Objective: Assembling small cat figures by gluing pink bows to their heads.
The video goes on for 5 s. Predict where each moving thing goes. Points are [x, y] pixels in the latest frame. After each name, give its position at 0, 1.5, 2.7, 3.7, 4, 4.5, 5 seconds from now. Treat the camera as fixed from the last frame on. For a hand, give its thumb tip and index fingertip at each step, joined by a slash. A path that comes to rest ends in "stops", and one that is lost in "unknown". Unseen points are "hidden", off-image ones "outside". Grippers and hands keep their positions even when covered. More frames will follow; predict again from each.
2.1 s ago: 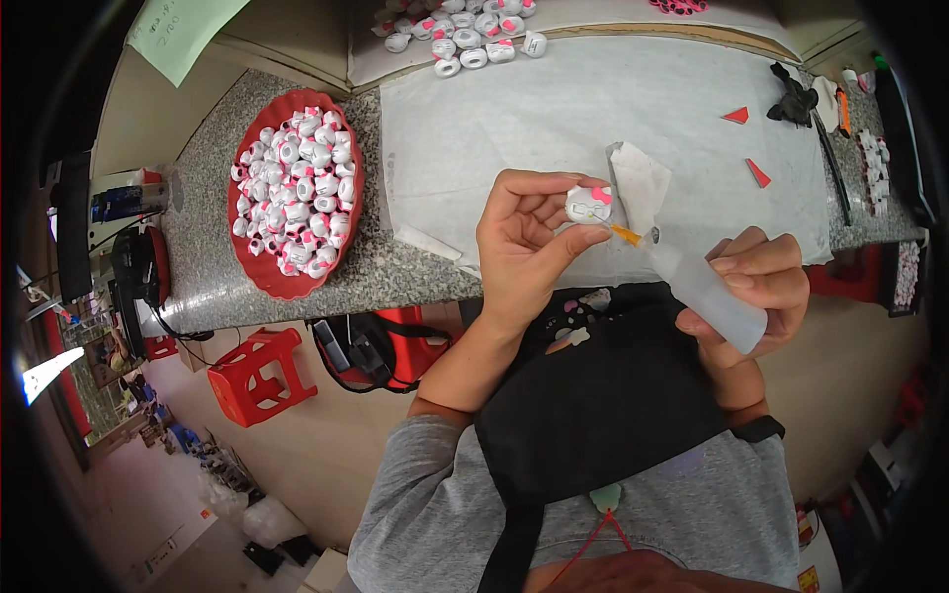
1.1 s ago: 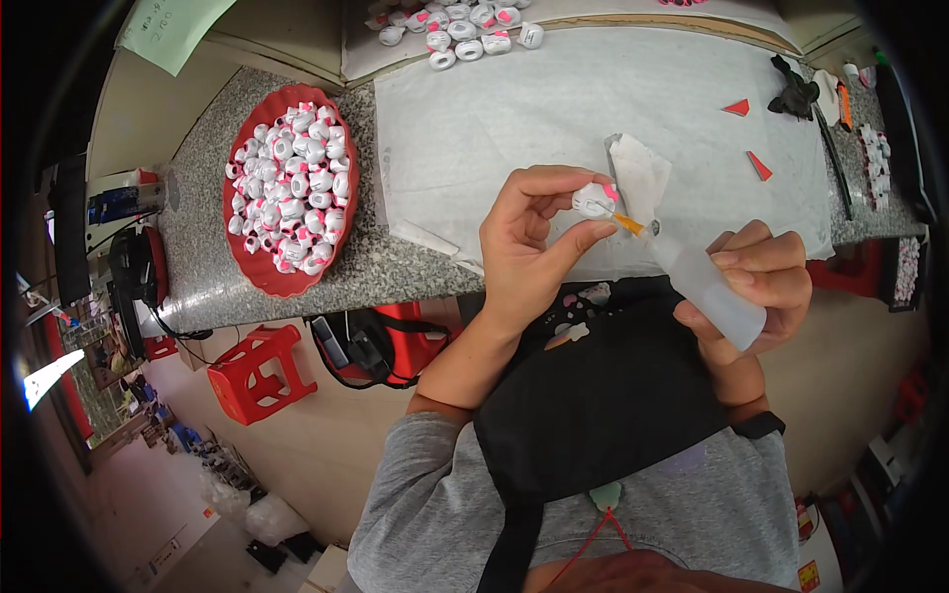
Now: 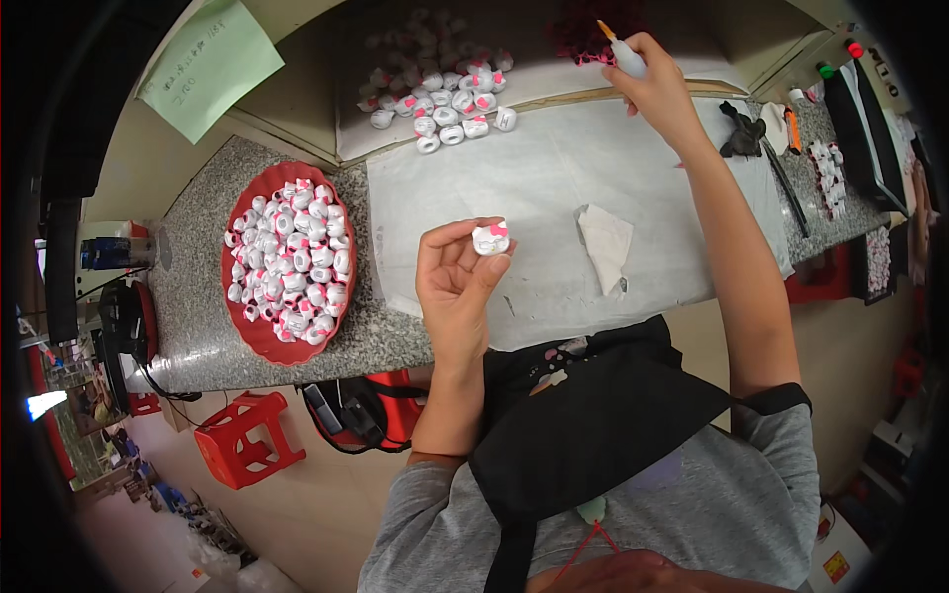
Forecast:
glue bottle with orange nozzle: [626, 56] [643, 251] [641, 275] [615, 258] [619, 274] [610, 250] [653, 247]
white cat head figure: [491, 239] [568, 254] [588, 289] [558, 264] [569, 286] hidden hidden
white cat head figure: [504, 119] [504, 119] [504, 119] [504, 119] [504, 119] [504, 119] [518, 156]
small pink and black piece: hidden [572, 265] [591, 299] [558, 276] hidden hidden hidden
left hand: [505, 259]/[473, 226] [569, 275]/[560, 237] [584, 306]/[579, 279] [554, 287]/[552, 250] [561, 307]/[557, 279] [296, 328]/[263, 325] [499, 135]/[508, 117]
right hand: [608, 72]/[615, 66] [592, 269]/[598, 254] [594, 306]/[587, 269] [574, 285]/[561, 250] [576, 295]/[568, 263] [573, 275]/[553, 217] [651, 263]/[644, 224]

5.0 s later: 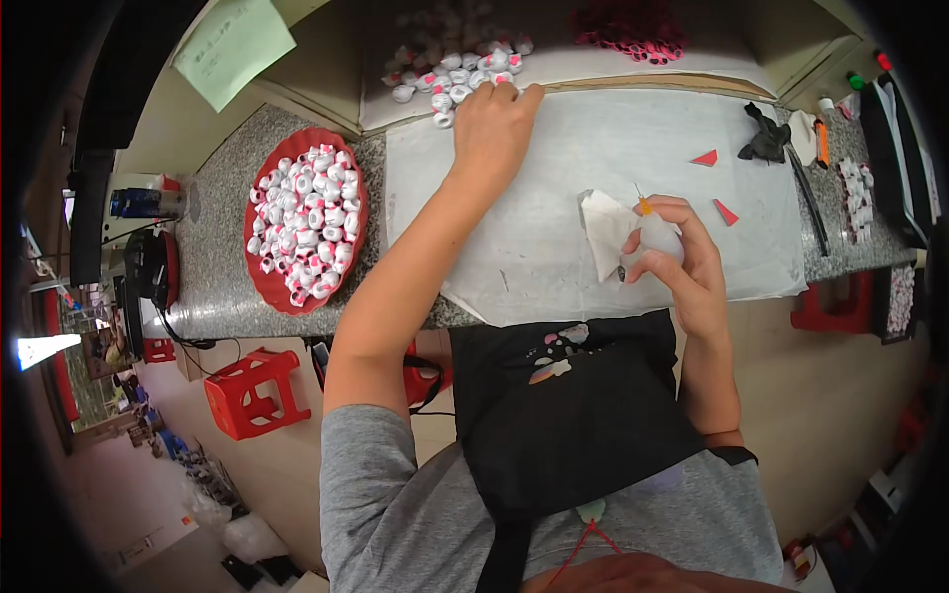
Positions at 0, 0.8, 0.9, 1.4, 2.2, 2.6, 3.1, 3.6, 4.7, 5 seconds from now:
glue bottle with orange nozzle: [657, 237] [655, 311] [653, 311] [643, 310] [646, 310] [648, 309] [653, 301] [674, 101] [685, 202] [660, 246]
white cat head figure: [530, 133] [544, 226] [544, 227] [545, 230] [549, 233] [553, 235] [554, 228] hidden [539, 215] [572, 230]
small pink and black piece: hidden hidden hidden hidden hidden hidden hidden hidden [621, 203] [585, 253]
left hand: [520, 114]/[530, 97] [545, 245]/[524, 200] [545, 246]/[524, 201] [547, 252]/[528, 204] [552, 255]/[533, 208] [561, 262]/[541, 212] [558, 254]/[541, 207] unknown
right hand: [652, 252]/[650, 212] [616, 334]/[681, 298] [613, 334]/[677, 298] [608, 333]/[666, 299] [610, 332]/[673, 303] [604, 335]/[669, 298] [611, 322]/[671, 286] [658, 113]/[664, 96] [636, 211]/[644, 204] [607, 258]/[615, 248]

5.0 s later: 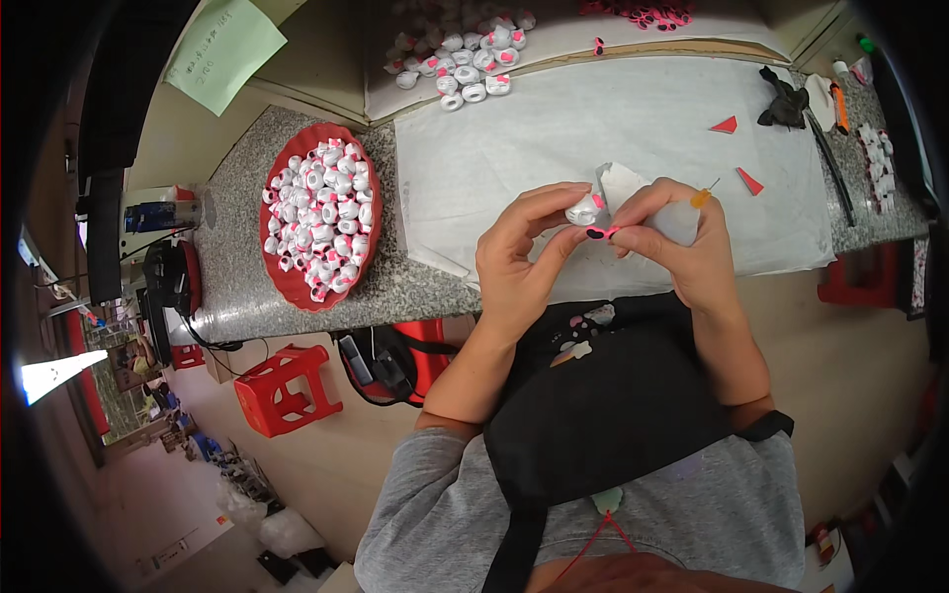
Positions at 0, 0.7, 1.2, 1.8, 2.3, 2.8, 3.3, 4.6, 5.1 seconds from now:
glue bottle with orange nozzle: [678, 221] [656, 234] [656, 235] [648, 223] [656, 224] [606, 212] [672, 209] [726, 200] [689, 285]
white cat head figure: [584, 209] [592, 228] [602, 242] [593, 226] [605, 236] [360, 248] hidden hidden hidden
white cat head figure: [451, 101] [451, 101] [451, 101] [451, 101] [451, 101] [451, 101] [446, 92] [561, 195] [567, 213]
small pink and black piece: [599, 233] [595, 242] [602, 255] [590, 239] hidden hidden hidden hidden hidden
left hand: [578, 230]/[570, 193] [588, 251]/[584, 213] [590, 257]/[591, 231] [585, 247]/[583, 208] [600, 259]/[596, 224] [388, 247]/[360, 239] [451, 98]/[447, 79] [543, 199]/[555, 168] [572, 237]/[557, 187]
right hand: [623, 236]/[631, 225] [605, 253]/[612, 196] [603, 265]/[605, 225] [605, 247]/[598, 212] [615, 249]/[608, 216] [570, 231]/[553, 179] [665, 228]/[661, 183] [718, 220]/[728, 186] [656, 310]/[719, 262]

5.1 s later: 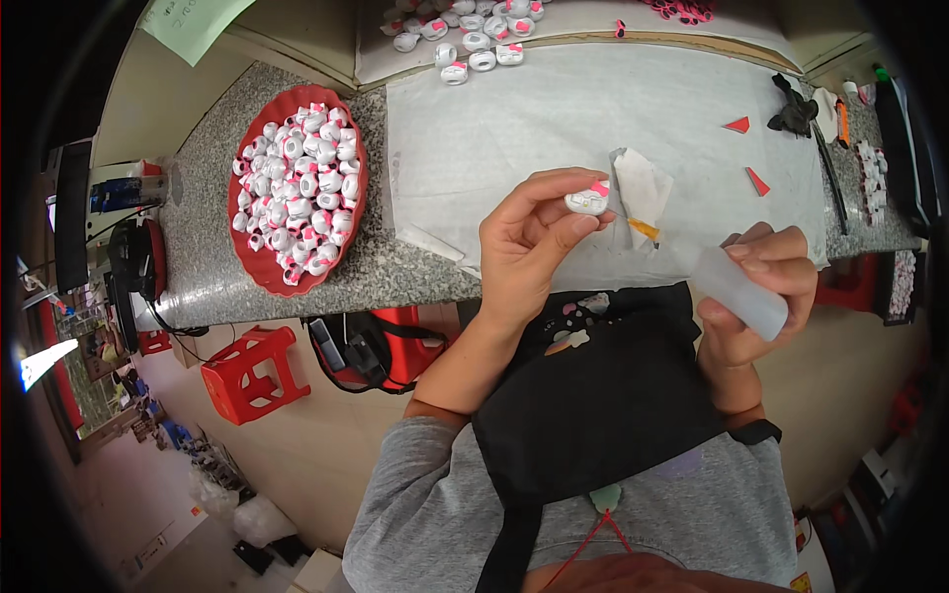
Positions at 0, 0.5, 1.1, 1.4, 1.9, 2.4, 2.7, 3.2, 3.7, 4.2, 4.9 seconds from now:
glue bottle with orange nozzle: [724, 285] [696, 294] [698, 294] [698, 295] [689, 293] [689, 111] [645, 25] [711, 160] [690, 205] [673, 219] [670, 231]
white cat head figure: [587, 197] [591, 204] [593, 205] [595, 206] [590, 203] [490, 168] [496, 172] [557, 175] [578, 193] [601, 211] [614, 233]
small pink and black piece: [620, 28] [620, 28] [620, 28] [620, 28] [620, 28] [620, 28] [623, 31] [642, 158] [617, 214] [605, 225] [616, 247]
left hand: [593, 223]/[578, 168] [594, 228]/[575, 170] [597, 230]/[579, 173] [599, 234]/[583, 177] [598, 230]/[587, 182] [505, 191]/[477, 144] [507, 195]/[480, 148] [563, 203]/[542, 150] unknown
right hand: [687, 308]/[755, 264] [655, 319]/[720, 283] [659, 313]/[725, 284] [657, 315]/[724, 285] [645, 314]/[712, 280] [680, 122]/[693, 95] [636, 34]/[634, 15] [656, 169]/[661, 157] [637, 221]/[644, 212] [621, 235]/[632, 202] [617, 253]/[615, 213]

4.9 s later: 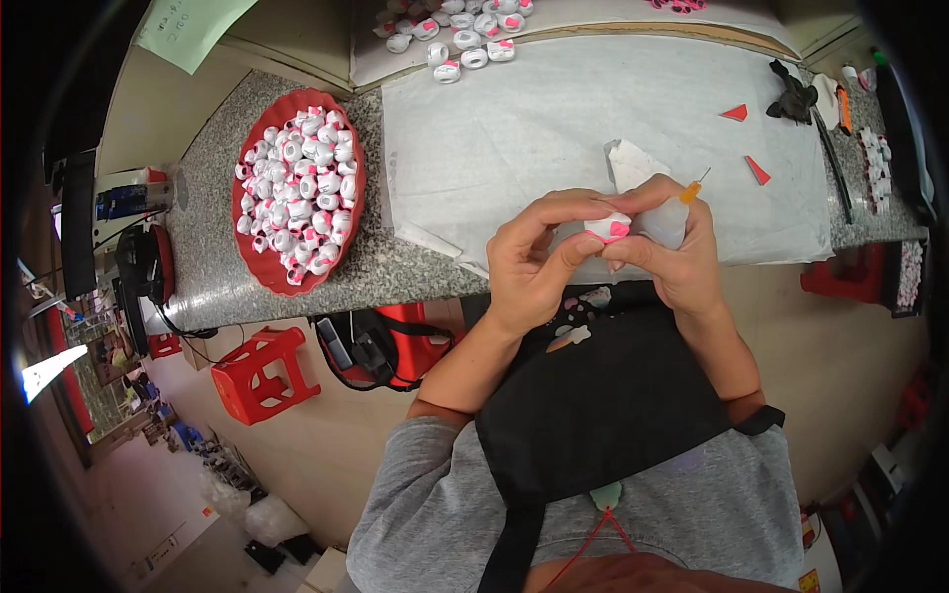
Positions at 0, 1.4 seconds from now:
glue bottle with orange nozzle: [664, 221] [616, 211]
white cat head figure: [608, 225] [564, 222]
left hand: [595, 241]/[600, 208] [559, 246]/[557, 213]
right hand: [610, 245]/[608, 205] [577, 236]/[567, 203]

